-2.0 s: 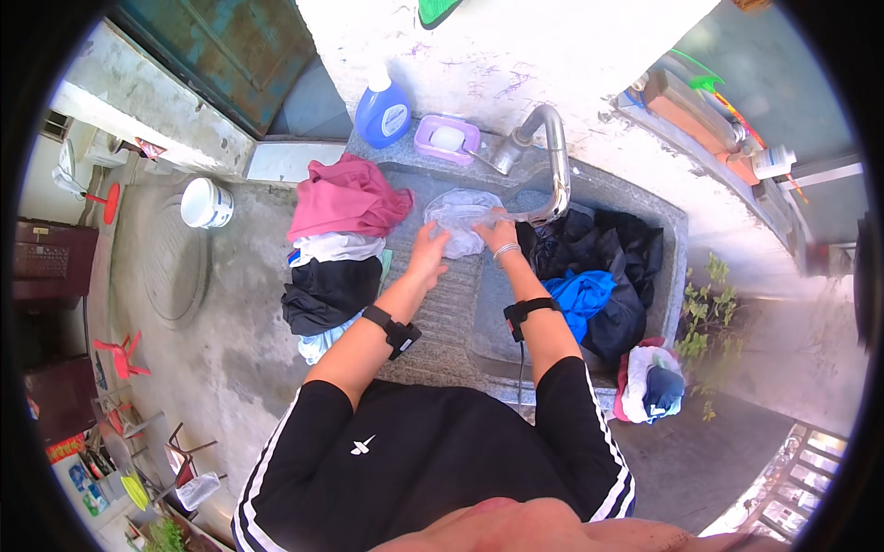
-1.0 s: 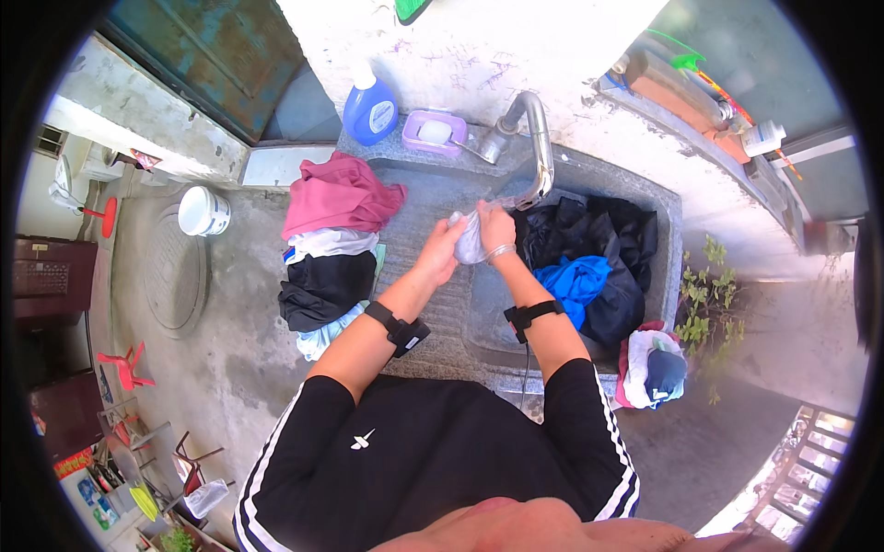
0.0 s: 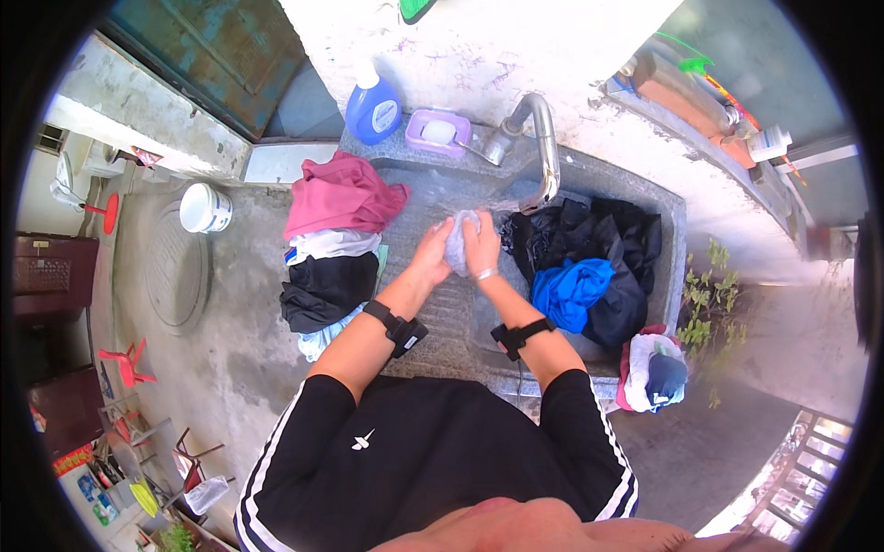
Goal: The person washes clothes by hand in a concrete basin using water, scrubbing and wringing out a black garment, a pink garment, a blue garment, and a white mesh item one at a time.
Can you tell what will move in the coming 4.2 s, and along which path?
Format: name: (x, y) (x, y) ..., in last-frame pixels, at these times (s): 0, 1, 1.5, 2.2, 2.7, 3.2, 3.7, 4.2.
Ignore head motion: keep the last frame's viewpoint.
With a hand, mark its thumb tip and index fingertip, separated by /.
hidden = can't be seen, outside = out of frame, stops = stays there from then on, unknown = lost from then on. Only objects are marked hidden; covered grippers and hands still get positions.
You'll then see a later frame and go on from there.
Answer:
pale lavender-white small garment: (459, 240) (442, 238) (449, 217) (452, 247) (441, 209) (456, 240) (455, 213) (445, 215)
left hand: (450, 218)/(461, 220) (435, 245)/(439, 240) (415, 233)/(406, 226) (441, 220)/(455, 223) (432, 219)/(429, 224) (457, 212)/(468, 218) (445, 223)/(425, 208) (441, 221)/(439, 208)
right hand: (464, 223)/(472, 218) (458, 237)/(470, 227) (507, 211)/(517, 212) (464, 214)/(469, 212) (459, 228)/(466, 229) (472, 217)/(473, 223) (471, 201)/(478, 203) (452, 226)/(454, 216)

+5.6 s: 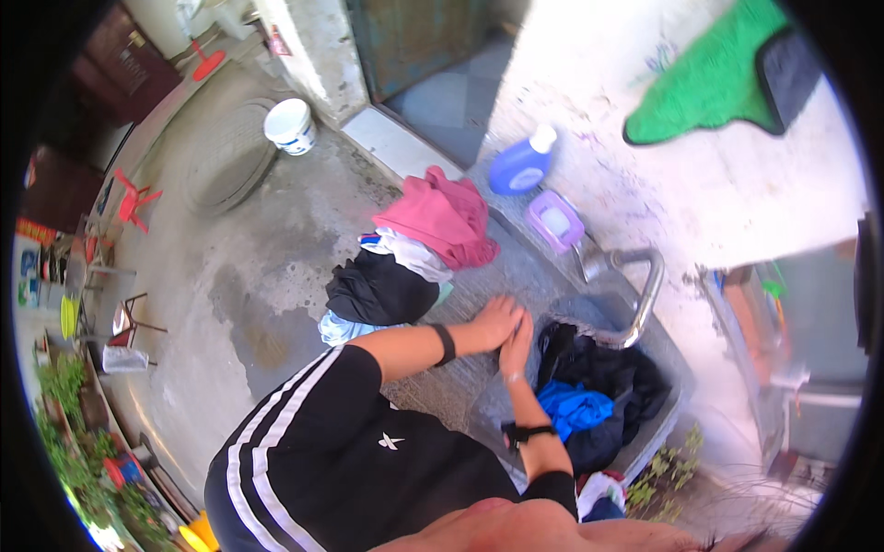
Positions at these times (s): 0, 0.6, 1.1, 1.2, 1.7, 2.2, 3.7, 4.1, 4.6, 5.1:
pale lavender-white small garment: hidden (512, 320) (495, 344) (504, 344) (520, 335) (533, 301) (520, 301) (520, 296) (493, 344) (527, 330)
left hand: (510, 324)/(517, 310) (505, 324)/(512, 313) (523, 298)/(522, 311) (531, 306)/(533, 320) (527, 321)/(533, 313) (507, 342)/(515, 322) (487, 371)/(494, 356) (501, 350)/(500, 335) (501, 313)/(511, 324) (500, 317)/(502, 301)
right hand: (508, 328)/(523, 311) (517, 325)/(527, 309) (512, 330)/(514, 336) (521, 329)/(521, 333) (551, 319)/(533, 308) (573, 301)/(567, 294) (585, 264)/(591, 251) (523, 305)/(535, 299) (512, 315)/(516, 321) (588, 327)/(582, 336)

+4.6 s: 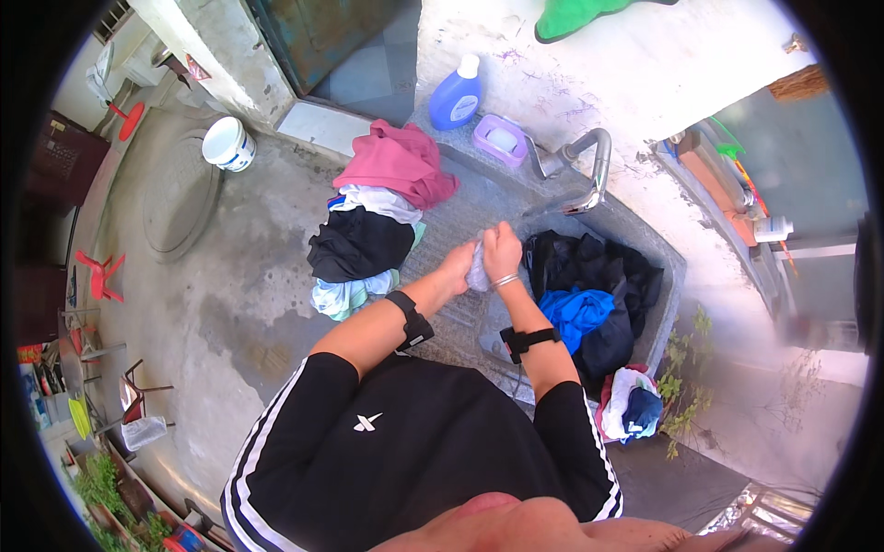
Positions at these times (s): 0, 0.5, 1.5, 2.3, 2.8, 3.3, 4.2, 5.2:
pale lavender-white small garment: (478, 266) (504, 242) (469, 235) (501, 243) (491, 239) (473, 263) (482, 248) (507, 236)
left hand: (476, 237)/(489, 245) (476, 238)/(473, 224) (472, 265)/(461, 254) (468, 238)/(470, 229) (471, 206)/(476, 204) (453, 250)/(446, 237) (477, 218)/(485, 236) (506, 204)/(510, 221)
right hand: (486, 233)/(492, 238) (561, 224)/(559, 235) (491, 243)/(499, 235) (540, 222)/(544, 222) (571, 233)/(577, 233) (496, 247)/(511, 238) (495, 226)/(492, 229) (515, 205)/(517, 205)

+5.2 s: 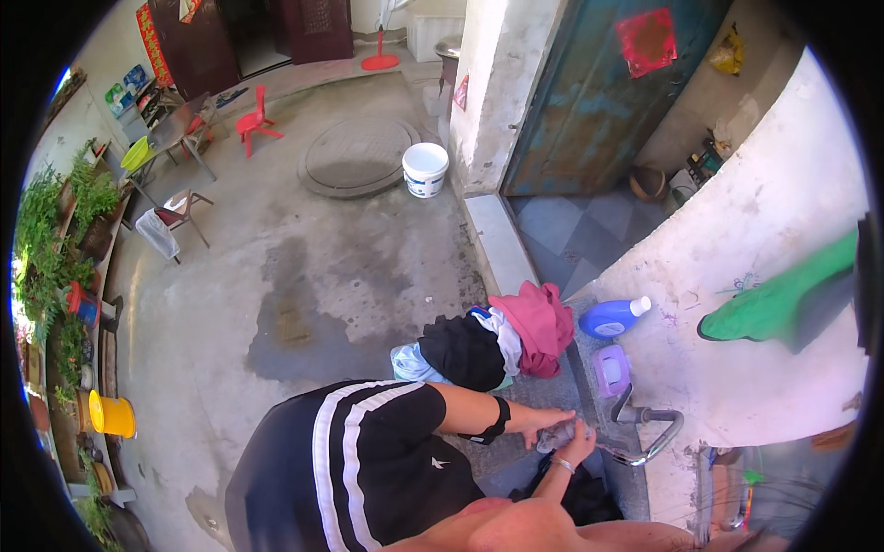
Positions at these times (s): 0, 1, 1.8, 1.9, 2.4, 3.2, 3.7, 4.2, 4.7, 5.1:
pale lavender-white small garment: (555, 436) (562, 438) (564, 446) (556, 437) (557, 441) (577, 447) (541, 455) (558, 450) (575, 445) (590, 424)
left hand: (575, 414)/(564, 427) (577, 420)/(566, 422) (571, 431)/(565, 439) (569, 420)/(558, 434) (588, 423)/(585, 435) (597, 436)/(590, 435) (575, 451)/(579, 444) (577, 454)/(583, 450) (596, 431)/(589, 428) (595, 437)/(597, 432)
right hand: (579, 420)/(581, 420) (589, 430)/(581, 430) (590, 450)/(583, 451) (582, 436)/(573, 438) (585, 432)/(578, 433) (596, 439)/(590, 435) (584, 428)/(589, 435) (585, 428)/(586, 426) (597, 440)/(587, 435) (590, 444)/(584, 439)

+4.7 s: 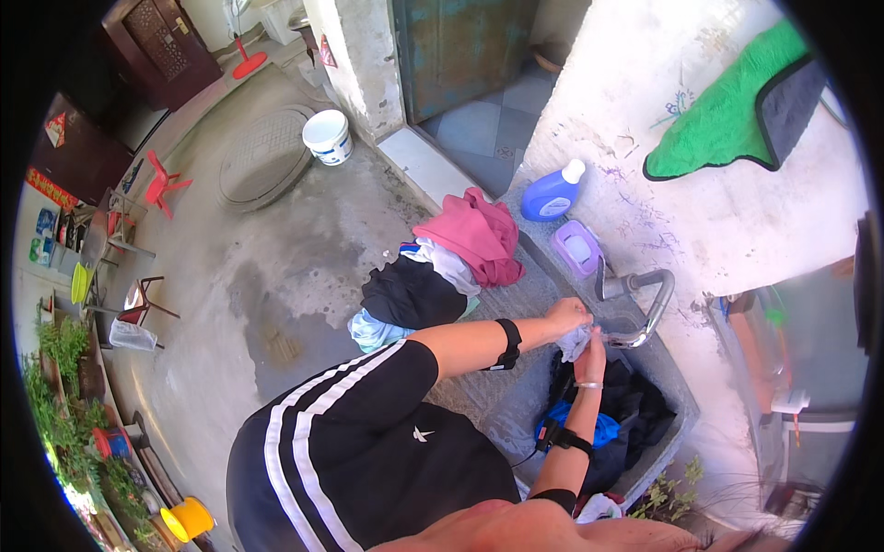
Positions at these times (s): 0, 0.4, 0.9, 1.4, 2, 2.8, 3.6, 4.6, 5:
pale lavender-white small garment: (575, 341) (580, 314) (572, 331) (558, 332) (565, 345) (569, 348) (569, 351) (571, 351) (560, 350)
left hand: (591, 320)/(583, 318) (589, 328)/(589, 322) (548, 314)/(546, 292) (558, 297)/(572, 318) (563, 329)/(563, 315) (573, 335)/(573, 332) (570, 339)/(575, 333) (570, 339)/(576, 333) (568, 330)/(565, 332)
right hand: (596, 328)/(584, 327) (590, 335)/(583, 332) (619, 343)/(616, 341) (552, 345)/(558, 334) (594, 342)/(588, 336) stops

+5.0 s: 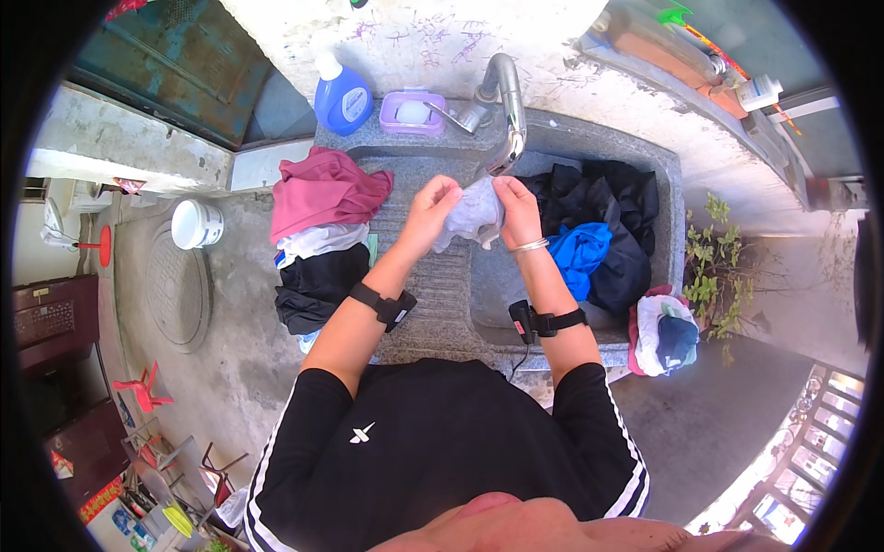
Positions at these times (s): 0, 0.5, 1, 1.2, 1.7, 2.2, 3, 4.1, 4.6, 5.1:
pale lavender-white small garment: (472, 214) (474, 195) (461, 208) (477, 186) (444, 209) (441, 209) (469, 184) (466, 194) hidden hidden
left hand: (460, 192)/(460, 195) (440, 176)/(444, 178) (443, 187)/(440, 180) (434, 185)/(430, 176) (427, 242)/(422, 232) (429, 188)/(449, 197) (451, 184)/(447, 193) (460, 160)/(485, 165) (474, 159)/(485, 167) (492, 159)/(482, 160)
right hand: (496, 181)/(488, 180) (506, 165)/(499, 162) (494, 164)/(487, 158) (513, 154)/(507, 155) (464, 203)/(482, 197) (441, 200)/(445, 209) (490, 160)/(484, 169) (468, 165)/(468, 168) (485, 160)/(477, 168) (464, 176)/(466, 165)

